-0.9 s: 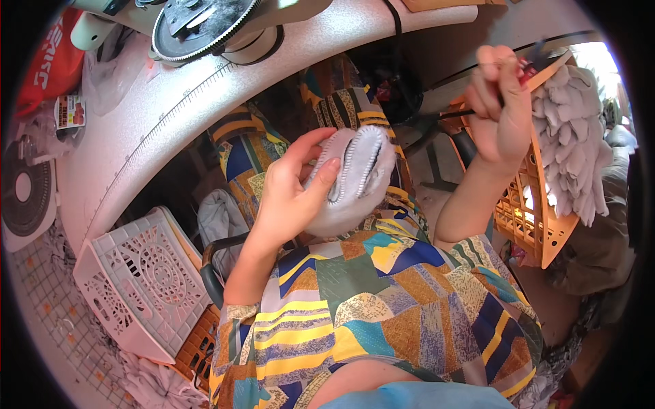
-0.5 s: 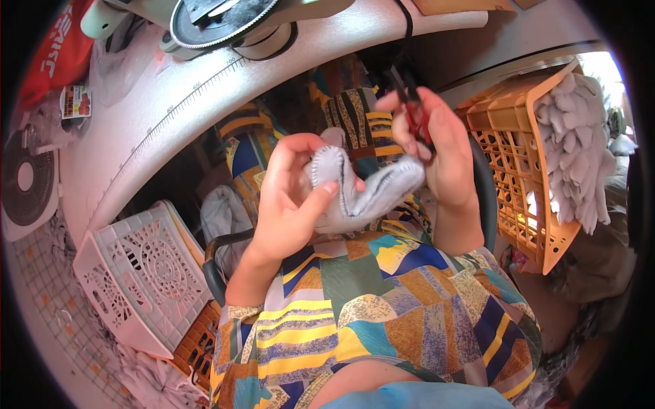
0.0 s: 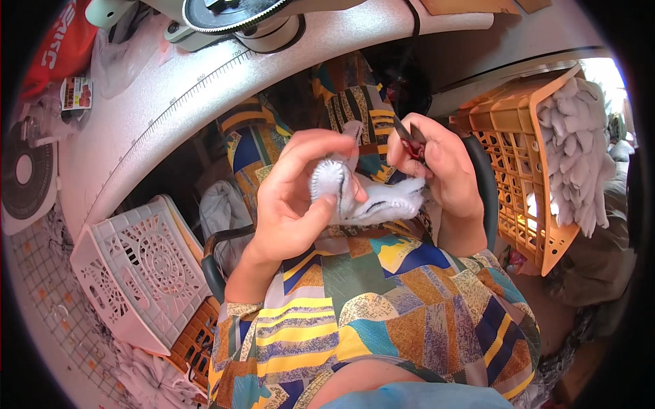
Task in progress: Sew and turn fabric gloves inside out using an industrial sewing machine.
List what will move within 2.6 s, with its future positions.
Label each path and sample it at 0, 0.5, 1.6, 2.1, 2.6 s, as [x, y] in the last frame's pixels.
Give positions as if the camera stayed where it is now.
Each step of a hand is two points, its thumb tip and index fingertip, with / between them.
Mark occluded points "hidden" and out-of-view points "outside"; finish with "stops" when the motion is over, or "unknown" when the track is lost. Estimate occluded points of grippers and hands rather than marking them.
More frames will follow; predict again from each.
left hand: [328, 198]/[352, 152] [336, 210]/[364, 170] [334, 195]/[344, 124] [338, 213]/[378, 166] [349, 168]/[340, 101]
right hand: [422, 146]/[391, 156] [362, 145]/[366, 143] [381, 187]/[383, 188] [397, 108]/[388, 117] [410, 101]/[407, 80]

